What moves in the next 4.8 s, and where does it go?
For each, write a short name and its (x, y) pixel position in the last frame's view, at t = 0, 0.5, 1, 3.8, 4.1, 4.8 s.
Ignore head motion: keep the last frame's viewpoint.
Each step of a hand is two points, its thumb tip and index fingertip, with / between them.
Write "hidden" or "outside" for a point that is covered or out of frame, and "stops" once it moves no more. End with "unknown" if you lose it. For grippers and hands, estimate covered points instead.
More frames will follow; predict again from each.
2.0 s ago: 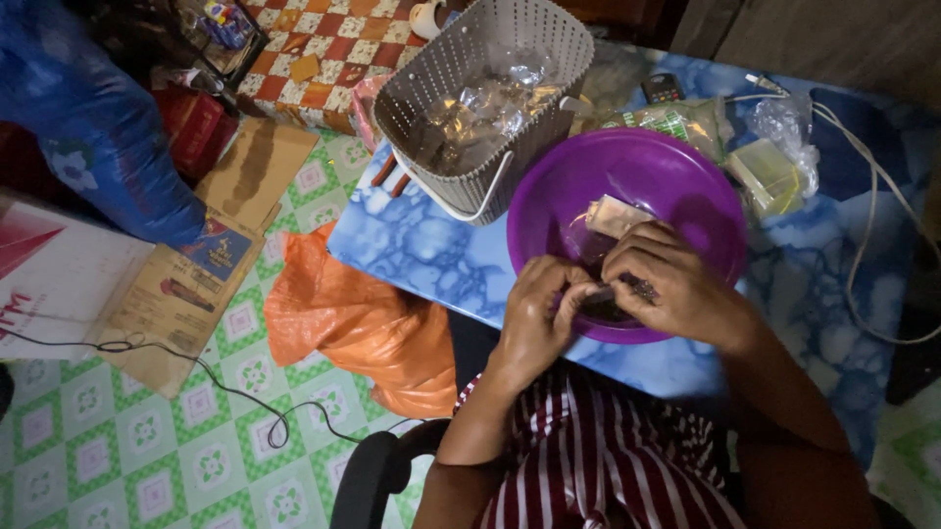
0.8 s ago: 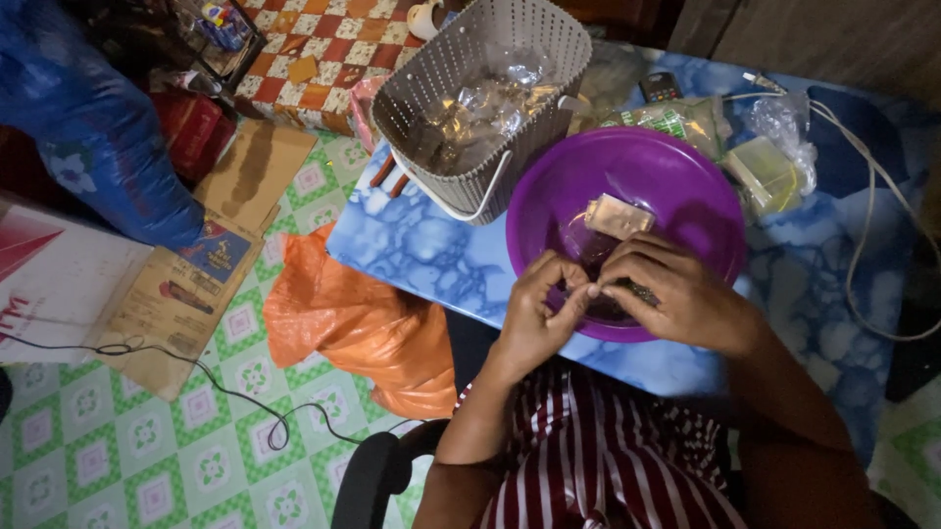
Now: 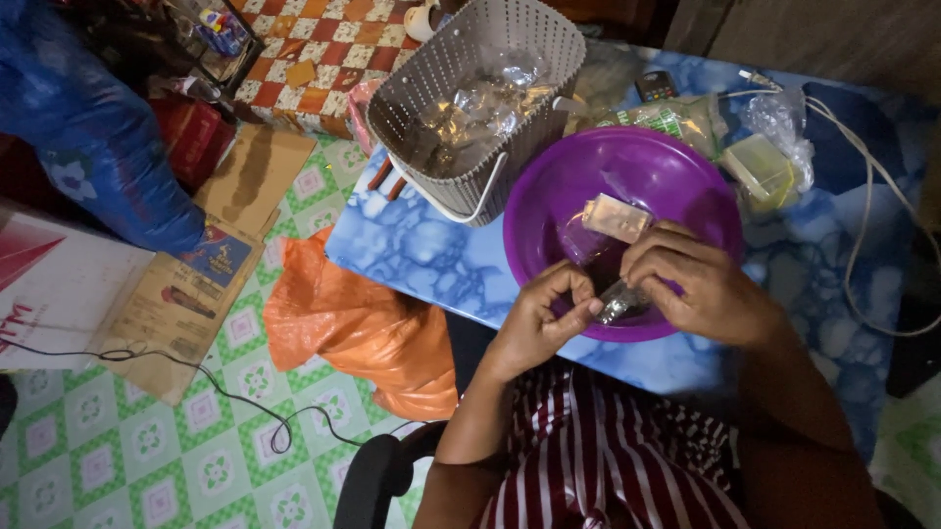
small clear plastic bag: (617, 301) (609, 285) (606, 272) (598, 222) (599, 218) (613, 224)
left hand: (599, 302)/(587, 306) (577, 276)/(569, 269) (528, 236)/(530, 237) unknown
right hand: (629, 272)/(624, 288) (630, 267)/(632, 265) (620, 264)/(615, 256) (612, 239)/(606, 200) (614, 241)/(606, 199) (633, 225)/(634, 220)

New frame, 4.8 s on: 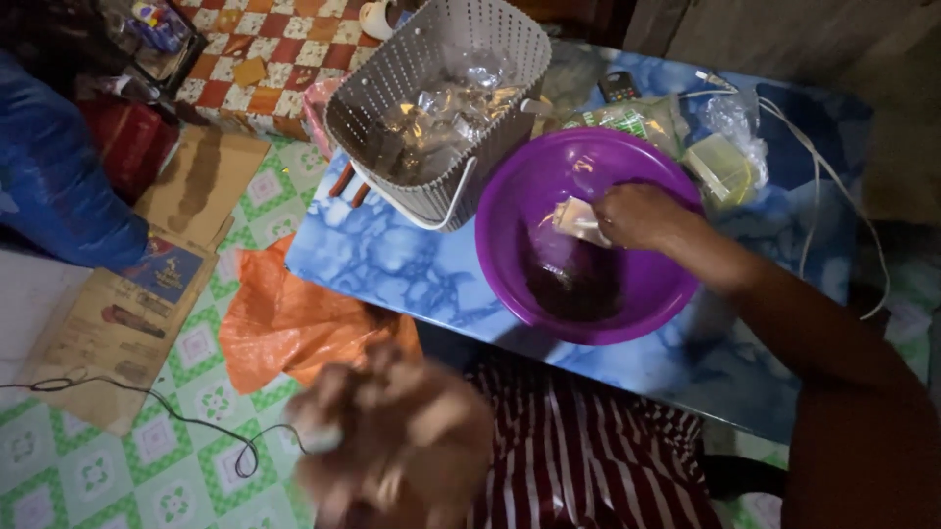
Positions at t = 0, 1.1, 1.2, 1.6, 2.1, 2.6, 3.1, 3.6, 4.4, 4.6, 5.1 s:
small clear plastic bag: (584, 226) (598, 222) (595, 217) (603, 205) (592, 196) (601, 190) (600, 184) (590, 242) (584, 232) (581, 233) (591, 227)
left hand: (371, 492)/(343, 387) outside outside/(675, 528) (540, 495)/(571, 471) (504, 523)/(529, 495) outside (622, 364)/(634, 315) (584, 240)/(580, 209) (566, 226)/(565, 245) (548, 221)/(567, 228) (555, 231)/(558, 220)
right hand: (603, 227)/(604, 222) (593, 214)/(619, 216) (597, 207)/(615, 212) (615, 199)/(613, 194) (612, 208)/(614, 205) (626, 188)/(624, 185) (619, 175)/(619, 175) (588, 224)/(585, 226) (590, 213)/(582, 218) (593, 211)/(584, 218) (611, 195)/(601, 203)

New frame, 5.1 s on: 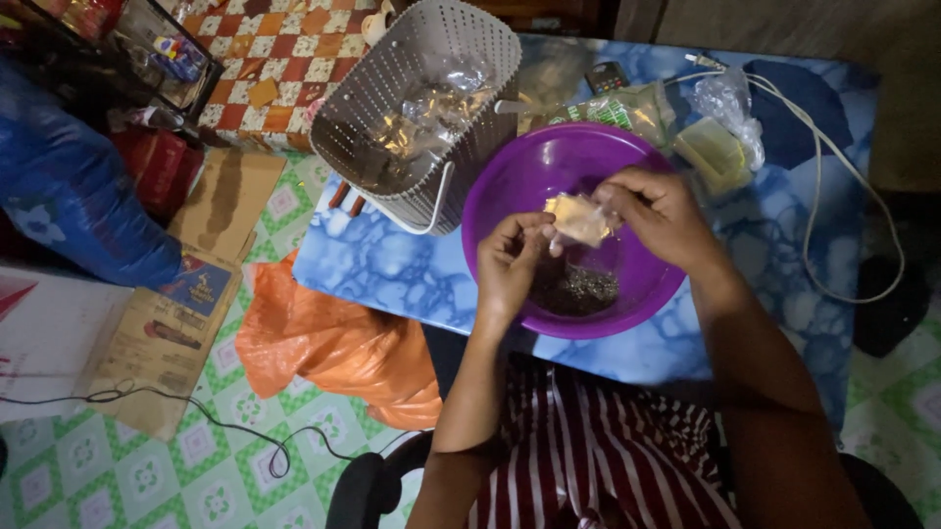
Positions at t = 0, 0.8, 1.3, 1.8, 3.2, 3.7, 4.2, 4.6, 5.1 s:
small clear plastic bag: (584, 222) (573, 257) (572, 261) (564, 256) (574, 292) stops
left hand: (548, 228)/(551, 217) (563, 245)/(567, 239) (563, 252)/(558, 254) (516, 246)/(549, 244) (553, 271)/(575, 278) (557, 279)/(572, 290) stops
right hand: (601, 188)/(593, 197) (573, 235)/(567, 233) (570, 231)/(570, 243) (574, 232)/(575, 248) (568, 268)/(594, 277) (567, 269)/(597, 277) (569, 269)/(596, 276) (567, 272)/(595, 281) (564, 264)/(597, 279)

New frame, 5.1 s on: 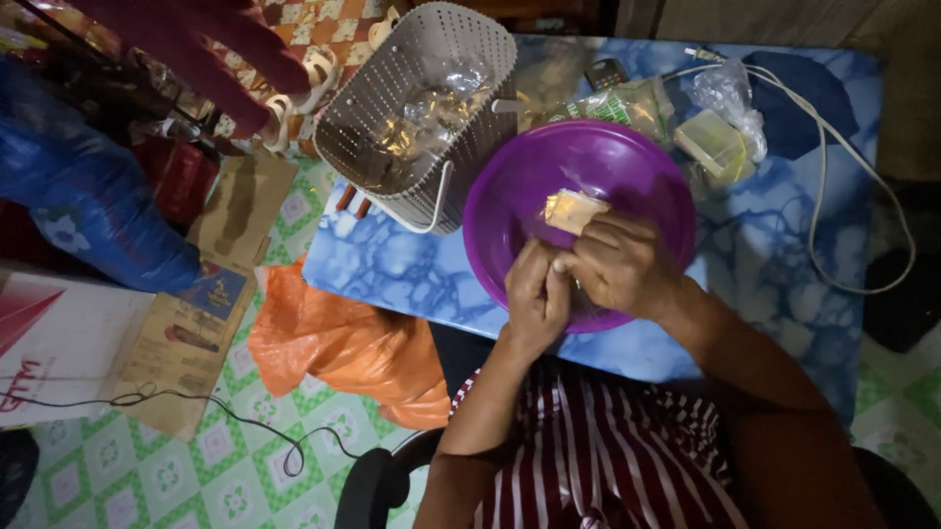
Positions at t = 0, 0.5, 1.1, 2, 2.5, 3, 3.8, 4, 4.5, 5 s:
small clear plastic bag: (573, 284) (549, 247) (546, 256) (554, 271) (551, 274) (551, 269) (555, 268) (552, 267) (548, 275) (551, 257)
left hand: (556, 262)/(570, 272) (517, 234)/(533, 244) (524, 234)/(533, 226) (552, 250)/(540, 248) (546, 243)/(544, 248) (545, 242)/(553, 230) (547, 251)/(538, 243) (544, 243)/(552, 237) (540, 247)/(528, 259) (532, 236)/(531, 237)
right hand: (559, 252)/(593, 267) (561, 243)/(560, 249) (559, 252)/(552, 253) (556, 256)/(552, 256) (553, 263)/(556, 262) (547, 254)/(557, 264) (558, 249)/(550, 247) (557, 252)/(551, 249) (546, 258)/(561, 269) (559, 236)/(553, 238)

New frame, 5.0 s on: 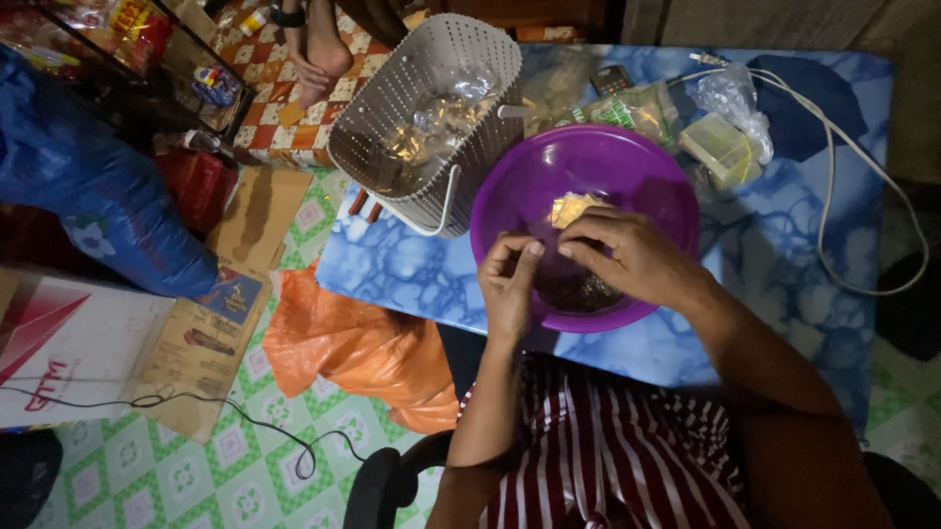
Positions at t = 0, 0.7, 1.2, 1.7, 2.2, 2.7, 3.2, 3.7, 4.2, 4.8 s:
small clear plastic bag: (557, 263) (565, 261) (572, 272) (572, 282) (565, 281) (568, 280) (574, 278) (563, 264) stops
left hand: (539, 243)/(539, 243) (550, 240)/(550, 236) (550, 241)/(553, 241) (546, 243)/(552, 244) (543, 242)/(550, 243) (546, 243)/(553, 243) (549, 244)/(557, 246) (544, 239)/(546, 240) (550, 243)/(549, 232) (560, 250)/(547, 239)

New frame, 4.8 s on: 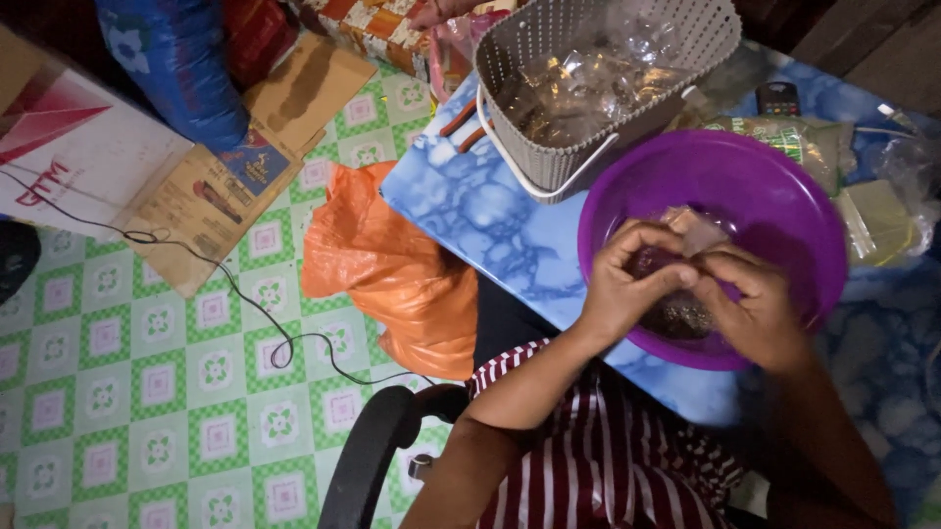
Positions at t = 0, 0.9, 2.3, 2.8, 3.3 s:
left hand: (692, 270)/(679, 252) (695, 281)/(674, 278) (687, 267)/(679, 273) (680, 262)/(674, 266) (687, 271)/(679, 273)
right hand: (686, 275)/(685, 276) (697, 282)/(691, 267) (688, 291)/(692, 276) (681, 301)/(682, 279) (701, 284)/(700, 271)

